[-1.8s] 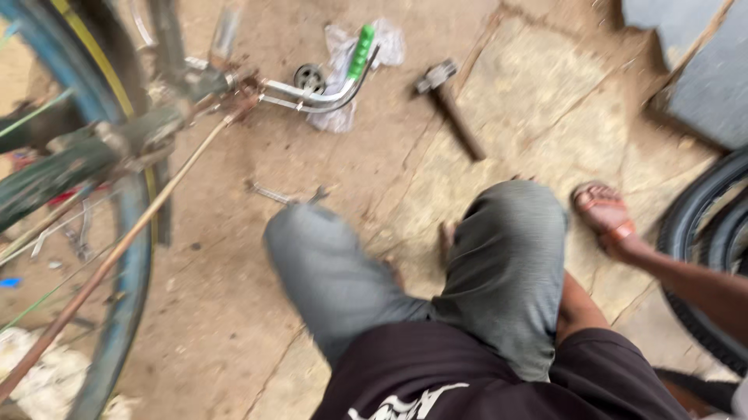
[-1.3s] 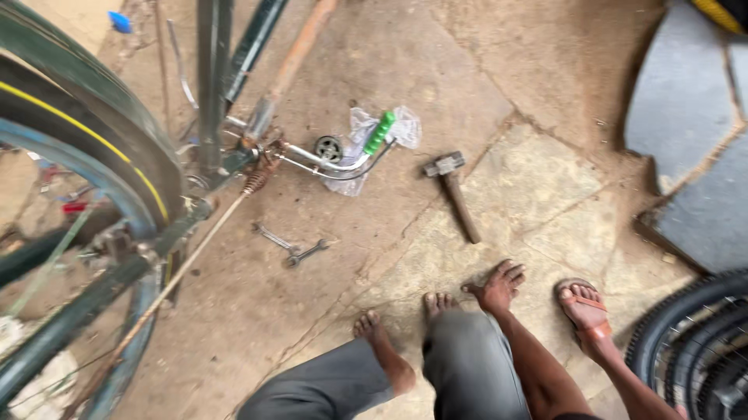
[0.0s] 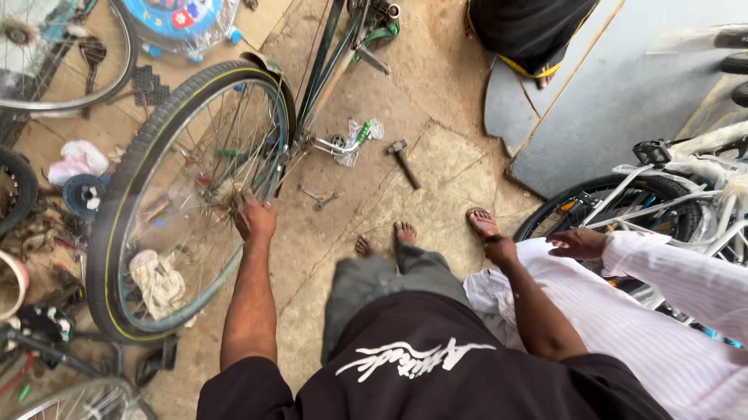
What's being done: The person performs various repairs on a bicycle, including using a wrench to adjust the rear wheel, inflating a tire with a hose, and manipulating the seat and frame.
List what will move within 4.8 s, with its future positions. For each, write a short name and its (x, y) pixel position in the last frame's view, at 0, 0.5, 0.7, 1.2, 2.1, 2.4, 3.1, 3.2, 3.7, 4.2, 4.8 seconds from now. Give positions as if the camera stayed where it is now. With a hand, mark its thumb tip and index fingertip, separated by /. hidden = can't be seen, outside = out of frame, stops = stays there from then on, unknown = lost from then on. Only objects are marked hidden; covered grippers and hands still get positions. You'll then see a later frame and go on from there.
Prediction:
left hand: (269, 200)/(248, 187) (319, 213)/(309, 212) (339, 181)/(330, 177) (399, 43)/(391, 45) outside outside outside outside outside outside outside
right hand: (476, 231)/(475, 222) (476, 181)/(474, 171) (484, 166)/(485, 157) (592, 23)/(586, 32) outside outside outside outside outside outside outside

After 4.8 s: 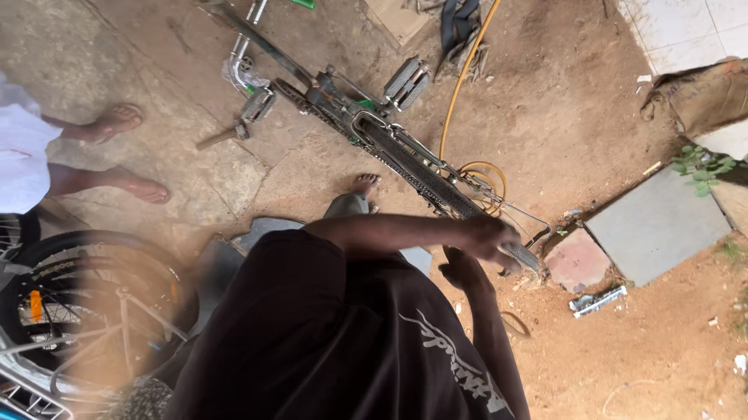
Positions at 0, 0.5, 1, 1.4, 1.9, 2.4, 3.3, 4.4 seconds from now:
yellow air hose: (485, 169) (475, 239) (435, 302) (358, 196) (289, 189) (162, 106) outside outside
left hand: (514, 274)/(502, 256) (434, 277)/(448, 271) (375, 237)/(372, 234) (394, 241)/(391, 239) (175, 126)/(160, 114) outside outside outside
right hand: (444, 269)/(452, 265) (440, 293)/(441, 273) (496, 372)/(510, 369) (396, 273)/(403, 258) (381, 243)/(386, 243) (74, 150)/(88, 137) outside outside

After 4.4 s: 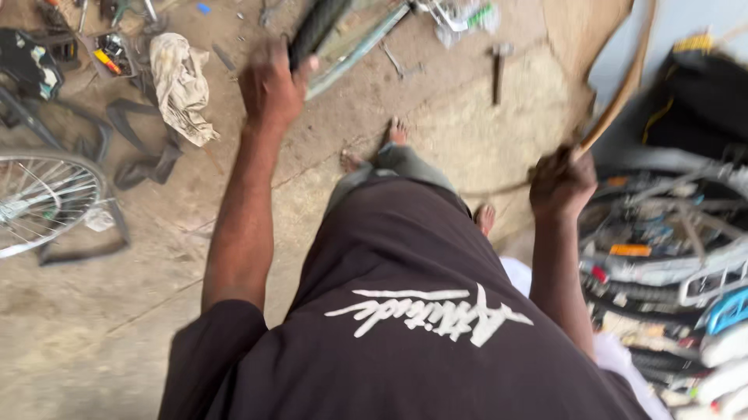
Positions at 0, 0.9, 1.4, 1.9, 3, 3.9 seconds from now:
yellow air hose: (619, 99) (544, 160) (473, 179) (443, 158) (390, 148) (394, 179)
bicycle front wheel with yellow-striped tire: (345, 35) (347, 34) (347, 34) (364, 27) (336, 31) (337, 34)
left hand: (316, 55)/(289, 41) (451, 180)/(450, 177) (431, 178)/(437, 163) outside (299, 80)/(305, 82) (305, 81)/(310, 82)
right hand: (576, 148)/(565, 150) (685, 165)/(656, 146) (403, 154)/(401, 157) (462, 179)/(455, 167) (445, 101)/(443, 91) (516, 253)/(519, 251)

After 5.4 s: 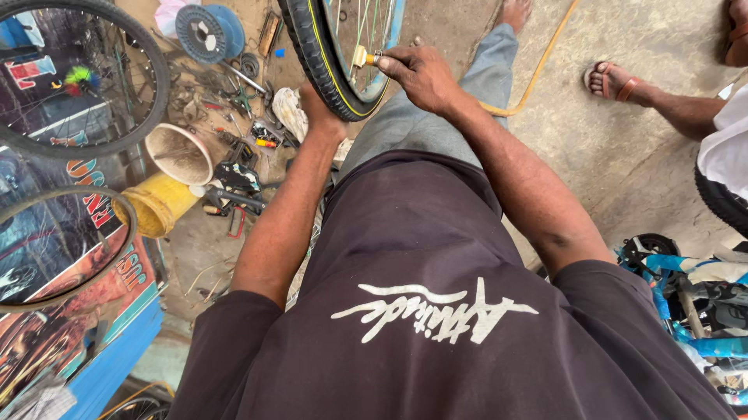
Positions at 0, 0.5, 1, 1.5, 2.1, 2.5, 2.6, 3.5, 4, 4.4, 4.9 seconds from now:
yellow air hose: (514, 112) (516, 99) (524, 81) (535, 72) (532, 65) (535, 72) (536, 73) (540, 81) (527, 71) outside outside
bicycle front wheel with yellow-striped tire: (348, 41) (345, 27) (343, 15) (341, 14) (340, 11) (339, 1) (339, 1) outside outside outside outside
left hand: (322, 67)/(329, 68) (299, 73)/(320, 39) (291, 54)/(320, 27) (269, 42)/outside (264, 35)/outside (259, 15)/outside (257, 9)/outside (266, 0)/outside outside outside outside
right hand: (381, 60)/(381, 60) (371, 40)/(375, 52) (369, 30)/(372, 53) (367, 22)/(369, 51) (365, 22)/(368, 53) (364, 24)/(376, 58) (364, 24)/(375, 56) (363, 27)/(365, 31) (358, 14)/(361, 32) (361, 13)/(368, 27) (363, 21)/(375, 29)

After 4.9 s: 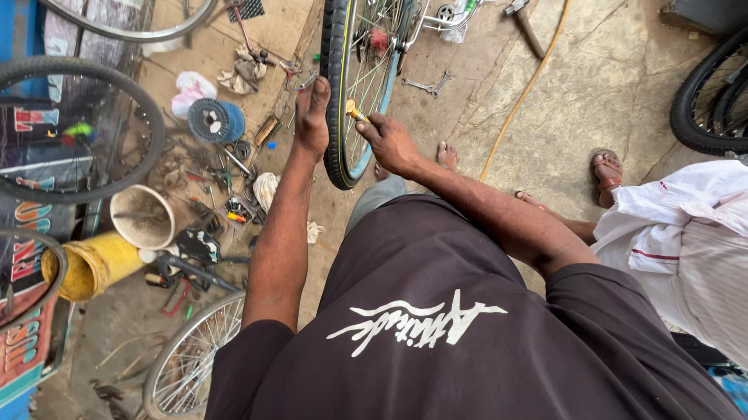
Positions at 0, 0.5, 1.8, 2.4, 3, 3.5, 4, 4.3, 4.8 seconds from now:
yellow air hose: (505, 126) (491, 145) (488, 151) (505, 138) (511, 125) (479, 133) (491, 121) (493, 106) (429, 161)
bicycle front wheel with yellow-striped tire: (362, 70) (356, 117) (354, 122) (363, 94) (362, 93) (356, 112) (355, 120) (349, 127) (352, 129)
left hand: (318, 83)/(334, 99) (318, 83)/(339, 95) (317, 88)/(333, 97) (315, 78)/(328, 99) (310, 87)/(321, 92) (421, 145)/(414, 145) (346, 164)/(321, 158) (348, 161)/(321, 158) (344, 168)/(322, 170)
right hand: (360, 125)/(365, 132) (363, 117)/(367, 131) (360, 123)/(365, 126) (359, 125)/(366, 128) (365, 120)/(368, 120) (396, 122)/(386, 138) (425, 116)/(424, 109) (436, 103)/(430, 97) (416, 103)/(416, 104)

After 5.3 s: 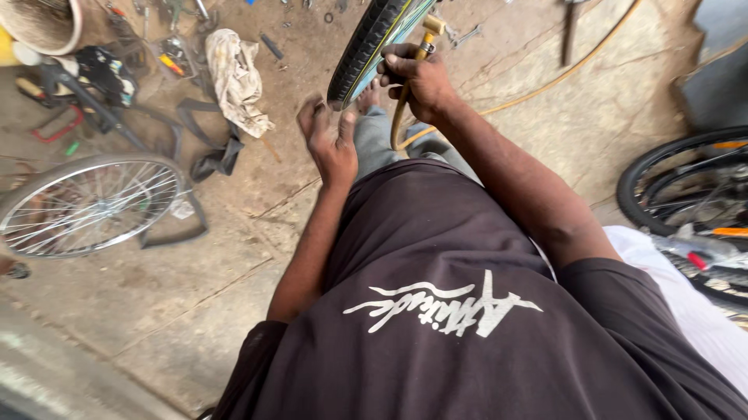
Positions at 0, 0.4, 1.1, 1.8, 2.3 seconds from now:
yellow air hose: (491, 112) (477, 115) (492, 121) (476, 134) (477, 129)
bicycle front wheel with yellow-striped tire: (376, 44) (394, 23) outside outside outside
left hand: (350, 113)/(336, 115) (380, 34)/(359, 4) outside outside outside
right hand: (389, 56)/(386, 51) (370, 61)/(370, 58) (362, 41)/(362, 57) (372, 49)/(371, 51) (366, 51)/(369, 59)

